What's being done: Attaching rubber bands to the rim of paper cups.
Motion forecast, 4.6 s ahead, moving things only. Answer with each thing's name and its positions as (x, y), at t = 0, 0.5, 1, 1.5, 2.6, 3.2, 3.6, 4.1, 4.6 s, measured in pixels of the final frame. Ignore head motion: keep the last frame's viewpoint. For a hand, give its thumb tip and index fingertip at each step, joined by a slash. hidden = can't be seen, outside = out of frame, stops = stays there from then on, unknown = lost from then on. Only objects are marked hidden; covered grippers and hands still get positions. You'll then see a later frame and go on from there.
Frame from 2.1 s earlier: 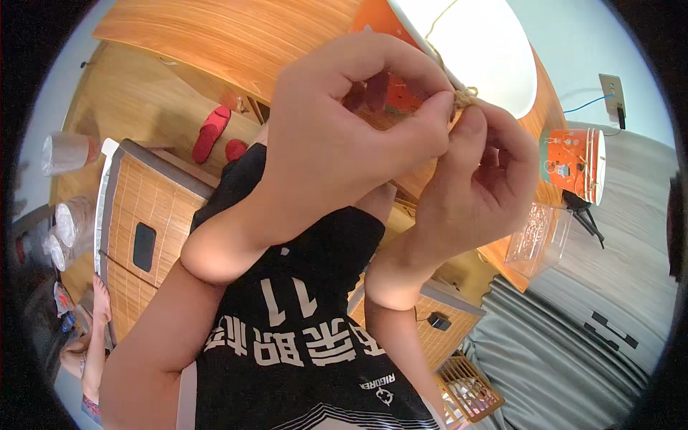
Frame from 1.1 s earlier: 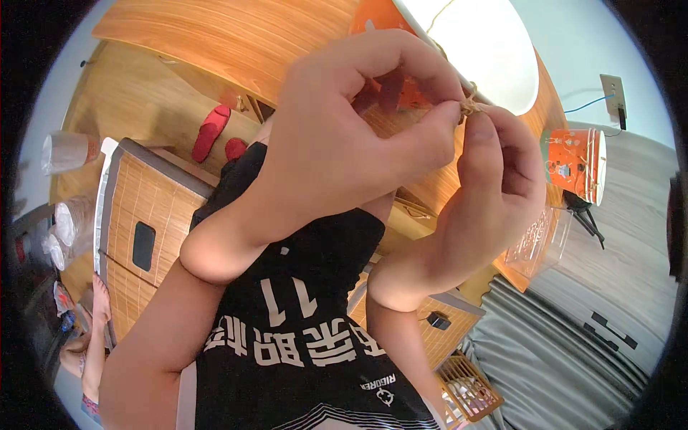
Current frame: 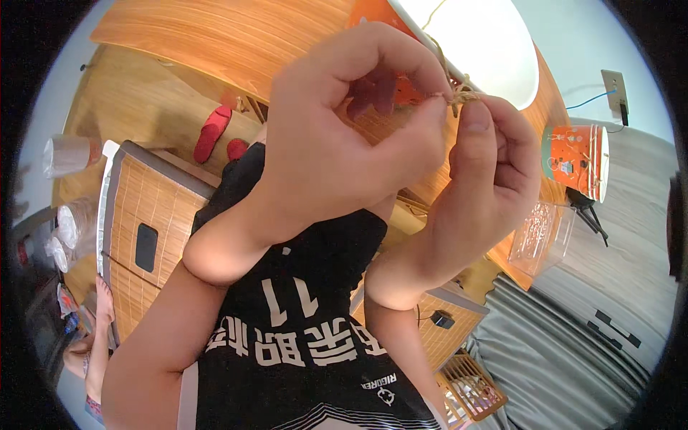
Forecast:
piece of tan twine: (456, 90) (458, 91) (428, 49) (417, 30) (449, 54) (509, 26) (431, 59) (436, 58) (417, 51)
left hand: (418, 107)/(430, 89) (427, 113)/(436, 74) (414, 72)/(414, 52) (406, 78)/(415, 53) (416, 83)/(443, 70) (475, 127)/(502, 128) (381, 56)/(374, 53) (431, 104)/(428, 104) (397, 90)/(387, 67)
right hand: (469, 103)/(477, 98) (470, 107)/(476, 98) (392, 98)/(457, 109) (392, 100)/(411, 85) (378, 120)/(363, 81) (448, 121)/(481, 102) (491, 119)/(495, 109) (492, 117)/(500, 107) (468, 101)/(476, 93)

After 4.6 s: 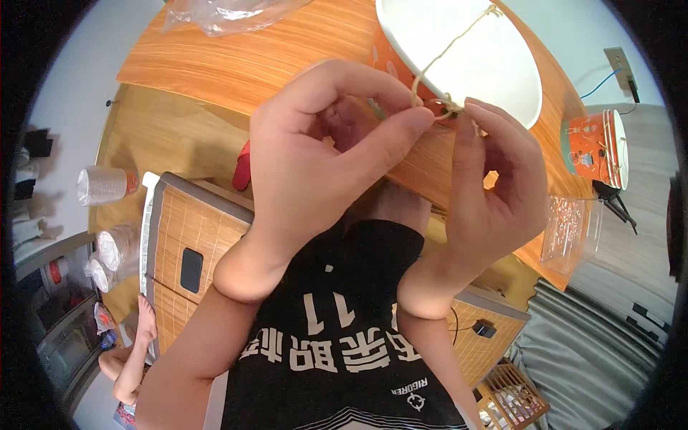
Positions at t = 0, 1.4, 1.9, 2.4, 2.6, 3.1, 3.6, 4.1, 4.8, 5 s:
orange Halloween paper bucket: (451, 62) (451, 62) (451, 62) (451, 62) (451, 62) (451, 62) (451, 62) (451, 62) (469, 62) (463, 60)
piece of tan twine: (417, 84) (444, 77) (442, 94) (458, 106) (464, 116) (452, 110) (443, 102) (426, 87) (490, 76) (411, 100)
left hand: (405, 122)/(394, 104) (448, 54)/(427, 27) (446, 83)/(447, 59) (473, 142)/(486, 133) (428, 101)/(436, 94) (438, 82)/(485, 28) (432, 100)/(482, 75) (398, 69)/(426, 55) (446, 21)/(482, 27) (467, 50)/(478, 71)
right hand: (468, 119)/(473, 111) (478, 112)/(484, 106) (472, 116)/(477, 107) (471, 121)/(481, 113) (461, 121)/(476, 115) (458, 155)/(477, 141) (450, 127)/(460, 97) (428, 112)/(446, 93) (457, 130)/(483, 104) (466, 141)/(492, 110)

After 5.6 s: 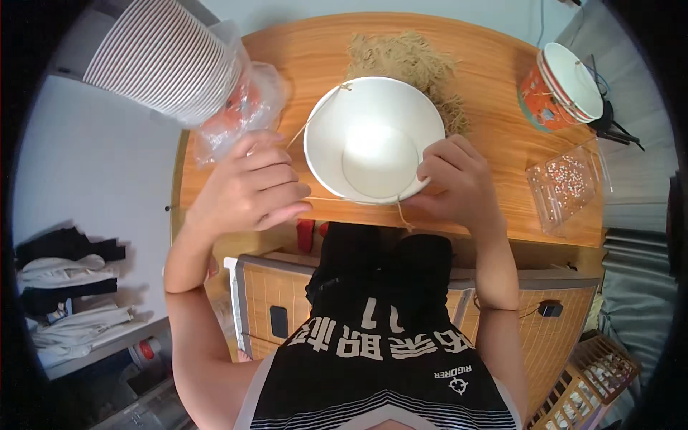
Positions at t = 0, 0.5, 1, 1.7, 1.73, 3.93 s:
orange Halloween paper bucket: (374, 141) (597, 74) (585, 67) (573, 79) stops
piece of tan twine: (295, 138) (565, 63) (574, 41) hidden hidden hidden
left hand: (306, 204)/(300, 192) (533, 40)/(543, 32) (557, 35)/(553, 32) (433, 58)/(453, 46) (398, 62)/(417, 50) unknown
right hand: (407, 192)/(430, 173) (619, 131)/(636, 138) (610, 78)/(618, 93) (590, 102)/(589, 87) (593, 105)/(592, 87) (453, 195)/(469, 162)

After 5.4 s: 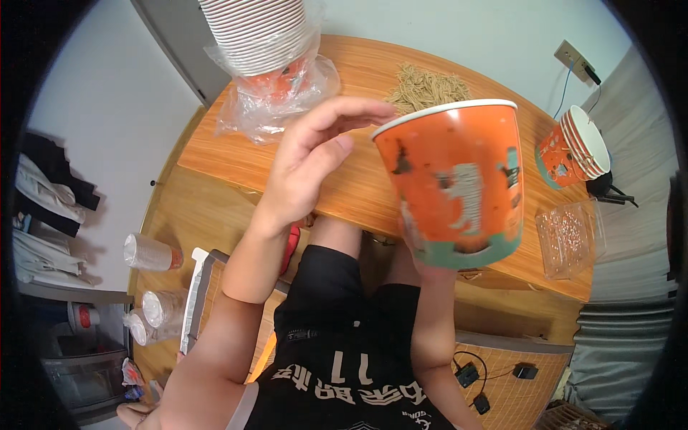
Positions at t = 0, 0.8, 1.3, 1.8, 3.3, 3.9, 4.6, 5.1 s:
orange Halloween paper bucket: (454, 183) (439, 190) (446, 198) (447, 200) (428, 187) (389, 177) (471, 232) (407, 194)
left hand: (354, 138)/(384, 106) (408, 146)/(421, 128) (396, 156)/(407, 153) (395, 163)/(413, 155) (343, 160)/(333, 150) (604, 188)/(595, 175) (644, 159)/(621, 129) (355, 133)/(355, 140)
right hand: (472, 212)/(434, 182) (453, 207)/(419, 179) (461, 203)/(426, 175) (465, 203)/(428, 173) (467, 199)/(429, 165) (435, 209)/(405, 168) (422, 272)/(498, 231) (344, 250)/(369, 228)

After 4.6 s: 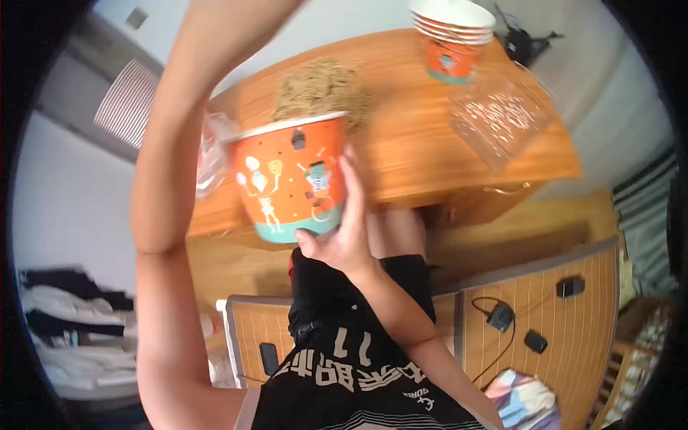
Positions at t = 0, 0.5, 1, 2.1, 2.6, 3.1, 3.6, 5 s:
orange Halloween paper bucket: (290, 177) (251, 175) (257, 184) (238, 157) stops
piece of tan twine: hidden hidden hidden (379, 97) (260, 24) (188, 33) (183, 118) (220, 166)
left hand: outside (193, 168)/(198, 171) (196, 172)/(207, 154) (231, 262)/(217, 244) (174, 79)/(174, 65) (140, 70)/(162, 68) (114, 123)/(130, 122) (178, 147)/(186, 142)
right hand: (294, 229)/(347, 159) (251, 241)/(235, 217) (276, 212)/(267, 172) (386, 88)/(390, 84) outside outside (321, 69)/(318, 61) (225, 118)/(215, 125)

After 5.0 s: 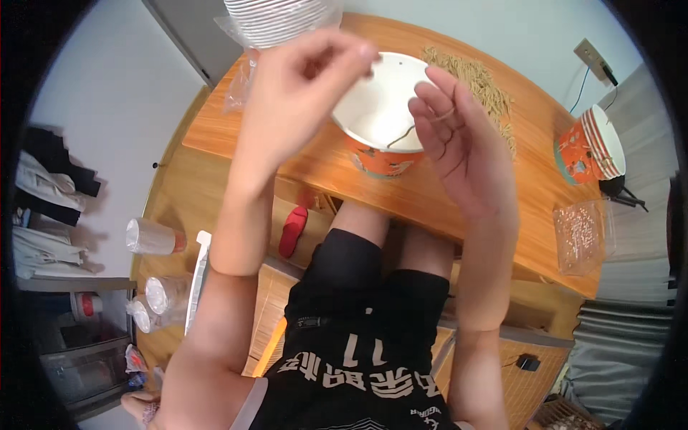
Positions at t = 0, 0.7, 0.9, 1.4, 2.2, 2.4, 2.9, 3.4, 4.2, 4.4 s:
piece of tan twine: (411, 129) (394, 112) (397, 174) (413, 184) (402, 194) (390, 198) (376, 214) (397, 193) stops
left hand: (367, 49)/(375, 52) (362, 126)/(401, 132) (367, 132)/(412, 134) (379, 154)/(427, 155) (389, 255)/(395, 229) (371, 234)/(378, 222) (368, 210)/(364, 204) (381, 171)/(375, 171) (383, 164)/(374, 165) (384, 164)/(374, 165)
right hand: (472, 86)/(430, 69) (430, 129)/(420, 112) (408, 198)/(425, 171) (423, 201)/(427, 192) (393, 240)/(405, 246) (384, 226)/(393, 230) (377, 192)/(385, 219) (416, 159)/(409, 148) (411, 136)/(400, 133) (405, 144)/(389, 138)

